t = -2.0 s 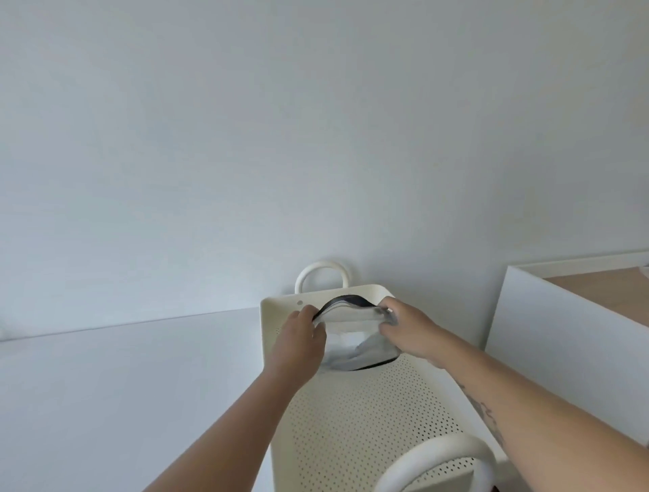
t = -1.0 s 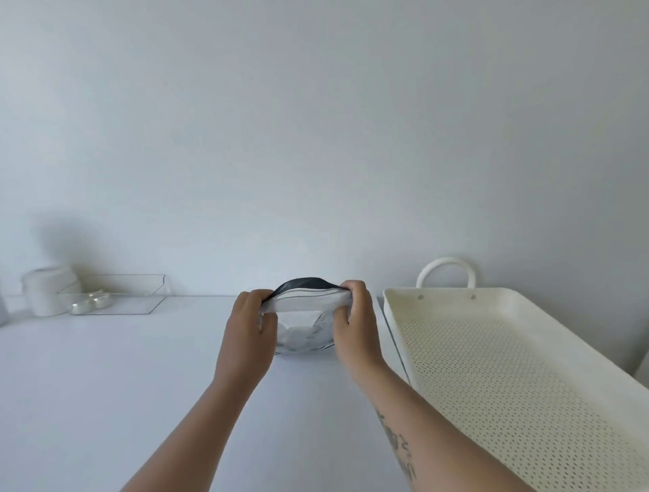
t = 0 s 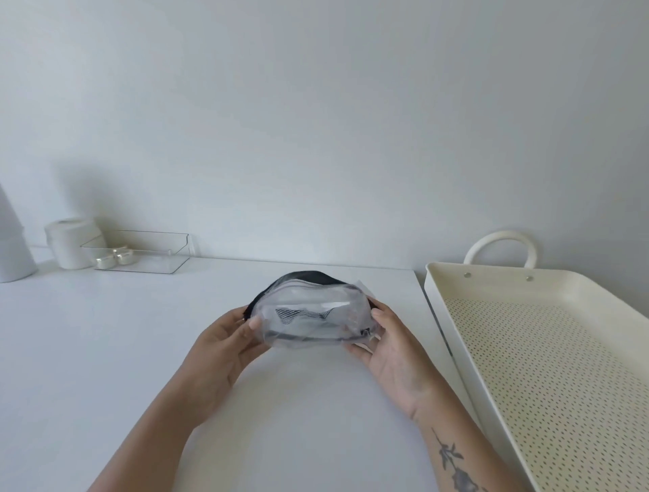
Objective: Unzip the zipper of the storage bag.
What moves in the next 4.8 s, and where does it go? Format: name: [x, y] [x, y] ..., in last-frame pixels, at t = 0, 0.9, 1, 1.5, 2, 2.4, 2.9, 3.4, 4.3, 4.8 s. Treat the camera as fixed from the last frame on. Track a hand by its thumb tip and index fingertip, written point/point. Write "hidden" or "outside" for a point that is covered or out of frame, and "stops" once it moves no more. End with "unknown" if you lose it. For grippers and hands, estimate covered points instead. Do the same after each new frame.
transparent zip bag with black stripes: [312, 311] [301, 315] [303, 313] [299, 318] [292, 316] [288, 318] [290, 313] [290, 308] stops
left hand: [260, 318]/[271, 310] [253, 312]/[238, 319] [251, 302]/[243, 311] [263, 321]/[246, 325] [237, 304]/[224, 322] [243, 306]/[241, 306] [225, 303]/[235, 308] [237, 304]/[241, 308] [227, 328]/[225, 319] [219, 328]/[228, 317]
right hand: [367, 312]/[353, 297] [361, 314]/[363, 316] [360, 312]/[357, 311] [347, 315]/[353, 316] [325, 311]/[330, 305] [323, 312]/[321, 308] [334, 322]/[330, 304] [340, 314]/[341, 310] [337, 328]/[333, 316] [353, 328]/[341, 316]

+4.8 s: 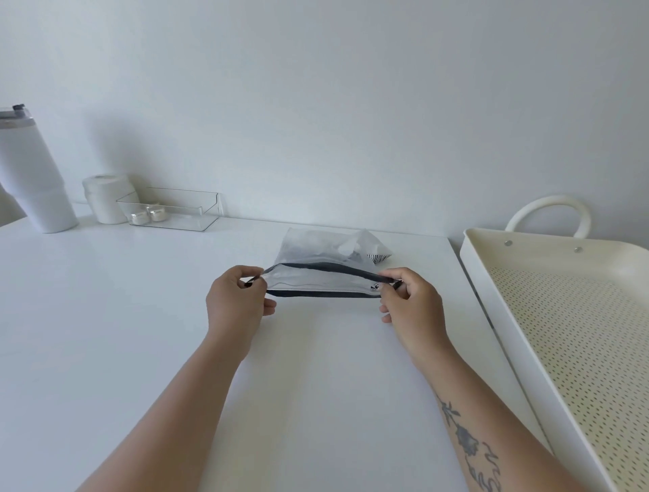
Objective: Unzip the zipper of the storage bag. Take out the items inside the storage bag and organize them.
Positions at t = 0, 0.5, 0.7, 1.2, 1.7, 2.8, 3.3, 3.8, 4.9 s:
transparent zip bag with black stripes: [328, 262] [315, 256] [312, 258] [314, 259] [324, 264] [321, 262] [318, 263] [318, 261] [323, 266]
left hand: [253, 281]/[262, 271] [343, 318]/[341, 272] [335, 293]/[336, 284] [307, 267]/[314, 277] [323, 280]/[327, 287] [332, 283]/[332, 287] [334, 283]/[333, 285] [331, 284]/[331, 287] [324, 289]/[327, 291]
right hand: [389, 288]/[377, 275] [360, 285]/[359, 285] [344, 296]/[346, 278] [362, 291]/[363, 294] [360, 290]/[359, 283] [340, 277]/[337, 277] [341, 276]/[339, 279] [339, 282]/[337, 285] [345, 286]/[344, 286]

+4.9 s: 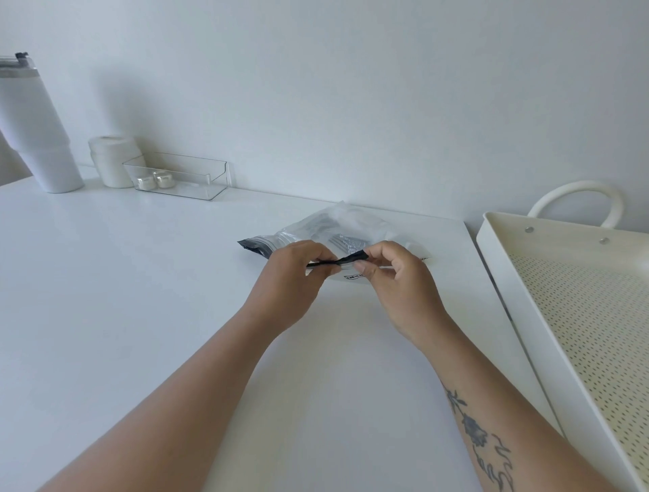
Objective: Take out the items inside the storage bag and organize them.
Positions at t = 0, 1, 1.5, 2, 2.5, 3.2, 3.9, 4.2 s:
left hand: [334, 263]/[337, 265] [336, 261]/[336, 264] [327, 261]/[332, 266] [329, 266]/[333, 272] [342, 270]/[346, 270] [335, 271]/[335, 275] [325, 268]/[328, 275] [344, 278]/[340, 278]
right hand: [357, 261]/[355, 261] [355, 262]/[356, 264] [356, 268]/[355, 256] [367, 265]/[363, 261] [364, 268]/[358, 272] [366, 267]/[364, 273] [363, 266]/[363, 267] [373, 271]/[361, 280]

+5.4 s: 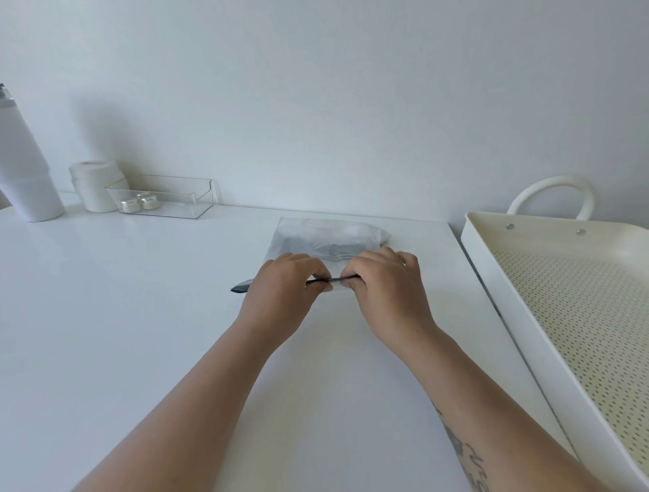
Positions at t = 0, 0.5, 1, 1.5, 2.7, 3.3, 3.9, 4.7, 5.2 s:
transparent zip bag with black stripes: [324, 252] [324, 251] [325, 250] [327, 251] [333, 250] [336, 250] [337, 249] [337, 248] [325, 251]
left hand: [328, 280]/[328, 280] [331, 280]/[335, 276] [328, 275]/[330, 279] [329, 279]/[329, 284] [324, 285]/[326, 278] [313, 276]/[318, 274] [314, 278]/[318, 279] [327, 289]/[325, 259] [302, 273]/[309, 279]
right hand: [349, 276]/[346, 285] [352, 274]/[347, 283] [344, 273]/[343, 283] [342, 281]/[343, 288] [343, 282]/[346, 290] [359, 279]/[355, 286] [352, 278]/[350, 286] [351, 282]/[351, 288] [409, 286]/[388, 284]

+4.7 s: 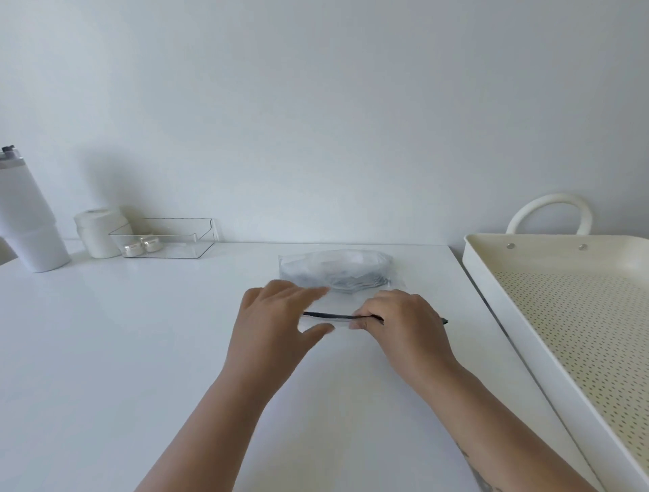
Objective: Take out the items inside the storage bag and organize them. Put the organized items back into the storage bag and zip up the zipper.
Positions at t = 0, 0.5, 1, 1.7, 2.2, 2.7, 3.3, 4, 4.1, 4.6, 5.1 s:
transparent zip bag with black stripes: [338, 283] [326, 286] [303, 328] [350, 367] [359, 360] [359, 359] [358, 357] [357, 358] [358, 358] [355, 358] [368, 362]
left hand: [329, 327]/[326, 296] [304, 311]/[311, 317] [354, 341]/[341, 361] [304, 322]/[307, 293] [320, 329]/[313, 301] [321, 328]/[315, 303] [320, 333]/[316, 311] [323, 335]/[318, 315] [324, 336]/[318, 316] [325, 338]/[318, 313] [323, 360]/[322, 337]
right hand: [354, 317]/[355, 323] [414, 317]/[392, 315] [379, 342]/[356, 346] [334, 298]/[323, 265] [331, 316]/[329, 288] [335, 316]/[331, 289] [335, 321]/[329, 295] [335, 323]/[330, 297] [337, 322]/[329, 297] [366, 312]/[363, 289] [333, 362]/[326, 333]

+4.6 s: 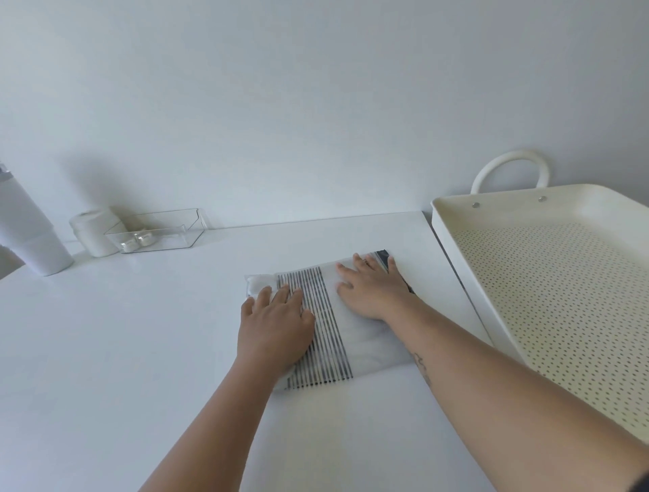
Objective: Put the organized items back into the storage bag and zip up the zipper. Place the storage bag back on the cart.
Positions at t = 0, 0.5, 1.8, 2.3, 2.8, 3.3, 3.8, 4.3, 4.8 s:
transparent zip bag with black stripes: [335, 320] [342, 321] [341, 315] [355, 289] [345, 226] [482, 128] [573, 132] [578, 191] [585, 253]
left hand: [304, 305]/[299, 284] [301, 324]/[302, 305] [348, 360]/[333, 346] [318, 291]/[319, 297] [256, 53]/[264, 76] outside/[438, 3] [531, 38]/[542, 48] [545, 157]/[554, 165] [568, 294]/[578, 298]
right hand: [341, 279]/[340, 259] [311, 325]/[306, 301] [393, 363]/[389, 366] [394, 290]/[390, 298] [390, 32]/[373, 42] outside [646, 24]/[634, 34] [638, 156]/[636, 164] outside

